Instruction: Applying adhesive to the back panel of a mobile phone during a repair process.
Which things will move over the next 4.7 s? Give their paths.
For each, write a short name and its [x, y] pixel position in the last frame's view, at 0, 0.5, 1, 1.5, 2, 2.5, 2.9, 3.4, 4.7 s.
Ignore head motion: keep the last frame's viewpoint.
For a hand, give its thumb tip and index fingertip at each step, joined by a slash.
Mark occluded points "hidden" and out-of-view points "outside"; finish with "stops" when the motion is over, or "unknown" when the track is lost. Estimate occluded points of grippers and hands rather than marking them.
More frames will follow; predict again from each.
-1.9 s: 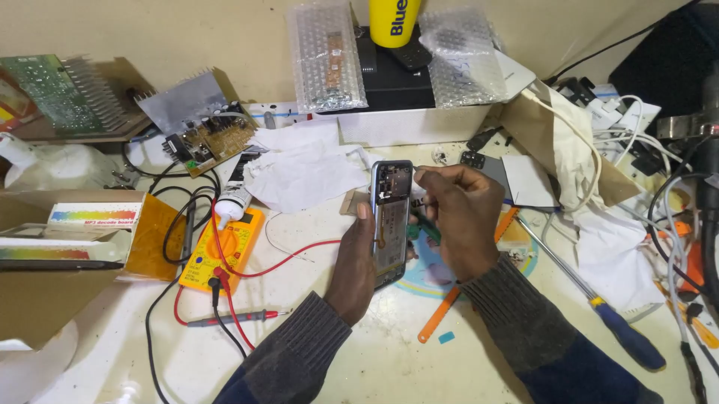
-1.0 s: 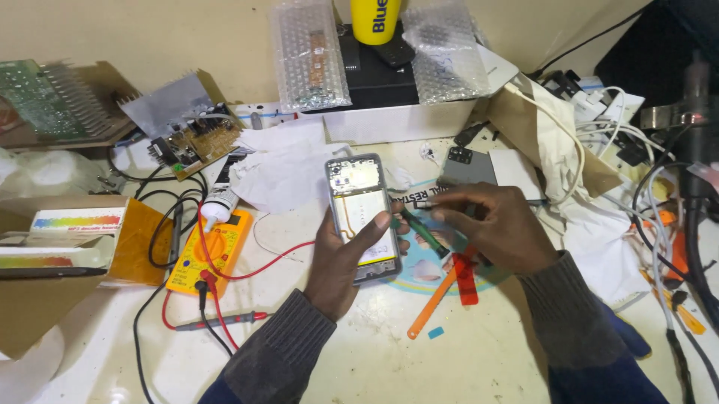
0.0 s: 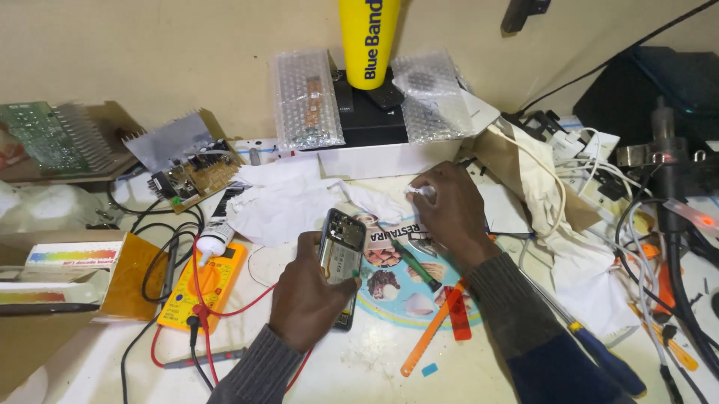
grey phone back panel: [458, 205] [458, 205] [458, 205] [458, 205] [458, 205] [458, 205] [459, 204] [457, 202] [374, 242]
large white tissue sheet: [286, 209] [286, 209] [286, 209] [286, 209] [275, 214] [277, 210] [266, 198] [265, 223] [265, 223]
left hand: [358, 281]/[327, 241] [371, 281]/[327, 236] [353, 274]/[328, 237] [350, 263]/[325, 235] [364, 210]/[378, 176] [364, 225]/[375, 223] [325, 213]/[345, 195] [350, 212]/[378, 188] [374, 262]/[380, 249]
right hand: [409, 195]/[415, 191] [465, 191]/[478, 210] [499, 207]/[499, 213] [411, 206]/[411, 198] [388, 201]/[374, 191] [388, 223]/[378, 218] [485, 188]/[468, 178] [452, 219]/[466, 190] [408, 242]/[407, 264]

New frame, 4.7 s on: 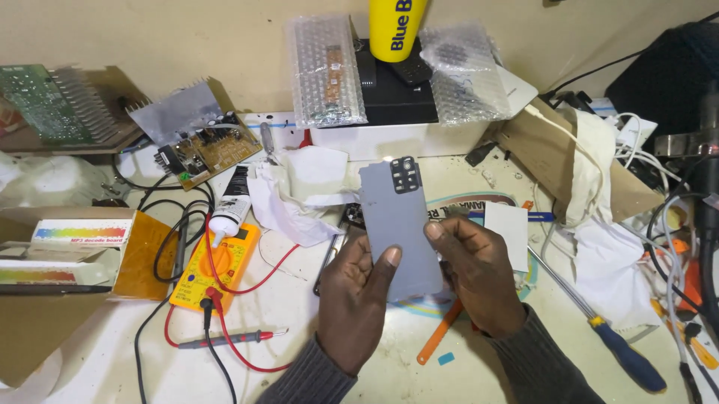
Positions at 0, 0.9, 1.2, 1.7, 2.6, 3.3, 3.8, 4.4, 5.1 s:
grey phone back panel: [401, 229] [368, 263] [378, 258] [372, 259] [377, 255] [420, 248] stops
clear plastic bottle with white cap: hidden hidden hidden hidden hidden hidden hidden [350, 366] [470, 329]
small white tissue wad: hidden [417, 274] [426, 268] [422, 270] [428, 265] [467, 238] [505, 248] [505, 331] [509, 339]
left hand: [398, 249]/[403, 235] [350, 230]/[356, 235] [354, 243]/[358, 197] [349, 233]/[355, 207] [357, 234]/[360, 210] [253, 263]/[244, 267] unknown
right hand: [432, 228]/[428, 250] [392, 266]/[394, 286] [402, 256]/[408, 278] [397, 262]/[398, 280] [402, 258]/[402, 273] [458, 238]/[450, 243] [488, 253]/[488, 232] [515, 329]/[505, 318] [511, 347]/[495, 321]

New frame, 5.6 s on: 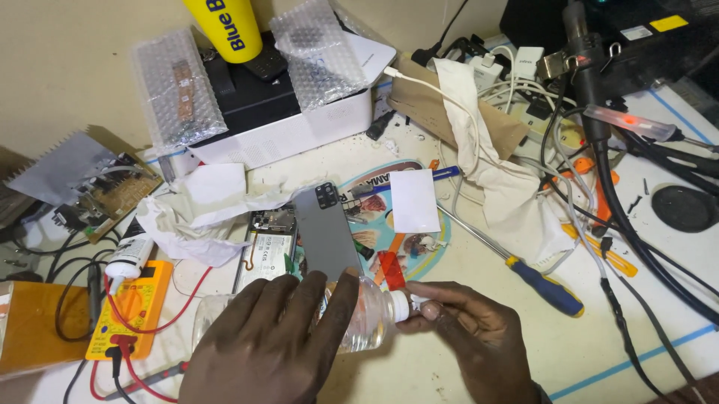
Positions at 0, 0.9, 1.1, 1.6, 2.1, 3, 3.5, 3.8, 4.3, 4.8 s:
grey phone back panel: [327, 236] [327, 236] [327, 236] [327, 236] [327, 236] [300, 236] [280, 237] [283, 237] [297, 243] [278, 239]
clear plastic bottle with white cap: [315, 316] [309, 318] [303, 324] outside outside stops
small white tissue wad: [418, 303] [421, 303] [422, 297] [418, 284] [344, 216] [318, 235] hidden hidden hidden hidden
left hand: [323, 305]/[347, 272] [320, 302]/[344, 272] [305, 342]/[308, 273] [68, 393]/outside outside [294, 249]/[300, 227] [275, 250]/[272, 225] [277, 251]/[273, 223] [287, 256]/[282, 228] [278, 255]/[271, 227]
right hand: [424, 313]/[415, 286] [422, 315]/[412, 290] [433, 307]/[420, 281] [416, 286]/[422, 285] [352, 219]/[354, 219] [324, 235]/[324, 229] [313, 250]/[320, 250] [315, 250]/[321, 253] [317, 246]/[323, 250] [310, 249]/[317, 251]

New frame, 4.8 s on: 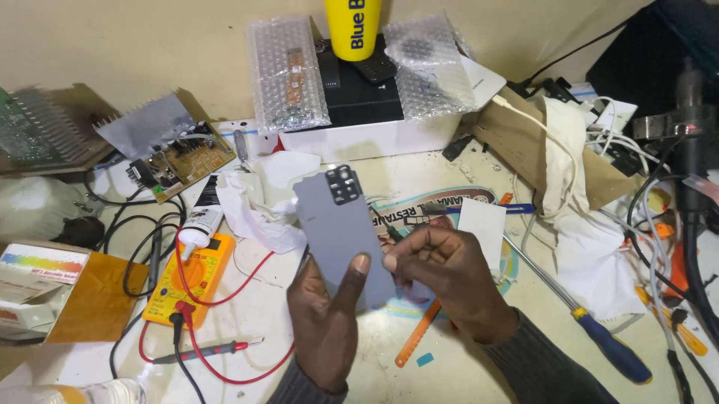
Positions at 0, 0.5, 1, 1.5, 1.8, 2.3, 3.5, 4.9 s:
grey phone back panel: [345, 238] [327, 228] [320, 231] [310, 243] [307, 244] [303, 243] [391, 195] [384, 206]
left hand: [369, 259]/[357, 228] [345, 245]/[333, 222] [336, 246]/[329, 220] [329, 252]/[310, 216] [326, 255]/[310, 218] [315, 253]/[292, 213] [386, 268]/[389, 272] [371, 280]/[373, 295]
right hand: [390, 258]/[394, 260] [380, 289]/[387, 287] [401, 250]/[391, 249] [382, 261]/[385, 254] [368, 269]/[370, 267] [352, 301]/[350, 298] [413, 242]/[417, 265] [404, 260]/[408, 276]

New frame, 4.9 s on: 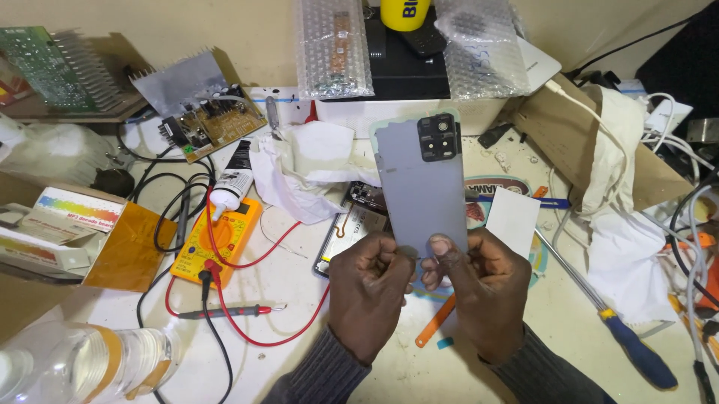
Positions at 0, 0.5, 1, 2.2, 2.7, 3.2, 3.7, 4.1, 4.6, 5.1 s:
grey phone back panel: [421, 184] [376, 234] [362, 258] [432, 294] stops
black and white adhesive tube: [233, 183] [233, 183] [233, 183] [235, 154] [187, 173] [168, 225] [422, 301] [411, 331] [425, 319] [405, 309]
small white nozzle cap: [217, 213] [217, 213] [217, 213] hidden hidden [41, 238] [355, 274] [450, 285] [492, 220] hidden
left hand: [400, 257]/[403, 273] [342, 210]/[355, 207] [320, 208]/[336, 208] [282, 188]/[269, 168] [199, 180]/[171, 154] [121, 245]/[53, 210] [459, 321]/[432, 230] [438, 303]/[436, 239] [454, 318]/[454, 263] [416, 263]/[430, 239]
right hand: [438, 241]/[438, 257] [389, 285]/[389, 299] [367, 313]/[372, 329] [538, 198]/[506, 194] [512, 209]/[491, 199] [505, 209]/[492, 214] [428, 271]/[463, 298] [446, 279]/[458, 303] [492, 227]/[486, 216] [493, 217]/[492, 212]

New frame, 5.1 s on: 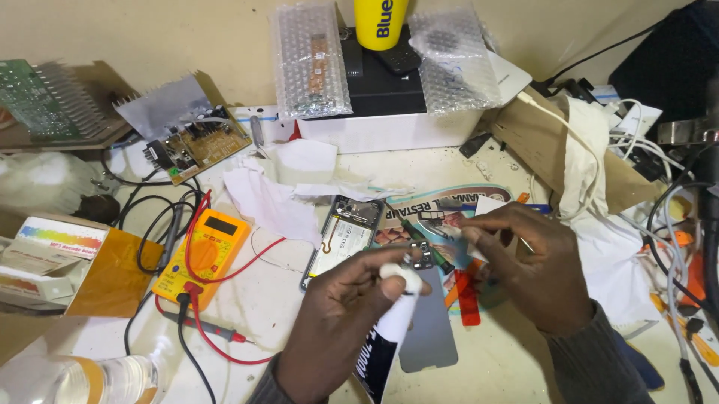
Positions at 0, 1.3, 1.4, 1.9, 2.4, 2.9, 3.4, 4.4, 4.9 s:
black and white adhesive tube: [388, 325] [327, 185] [325, 185] [294, 178] [243, 160] [312, 180] [390, 253] [416, 174] [413, 201]
large white tissue sheet: [270, 205] [252, 184] [247, 180] [241, 188] [294, 185] [250, 187] stops
torn white tissue strip: hidden [352, 177] [352, 178] [349, 189] [418, 119] [372, 128] [398, 176] [441, 117] [463, 100]
left hand: [397, 279]/[412, 254] [345, 189]/[338, 177] [345, 187]/[334, 173] [335, 175]/[330, 168] [283, 149]/[276, 139] [350, 169]/[338, 174] [455, 254]/[446, 252] [395, 214]/[397, 144] [442, 187]/[435, 176]
right hand: [474, 228]/[473, 223] [351, 183]/[348, 176] [349, 186]/[347, 177] [347, 177]/[346, 172] [435, 104]/[438, 96] [398, 155]/[408, 134] [426, 183]/[437, 156] [457, 121]/[502, 120] [501, 119]/[495, 88]

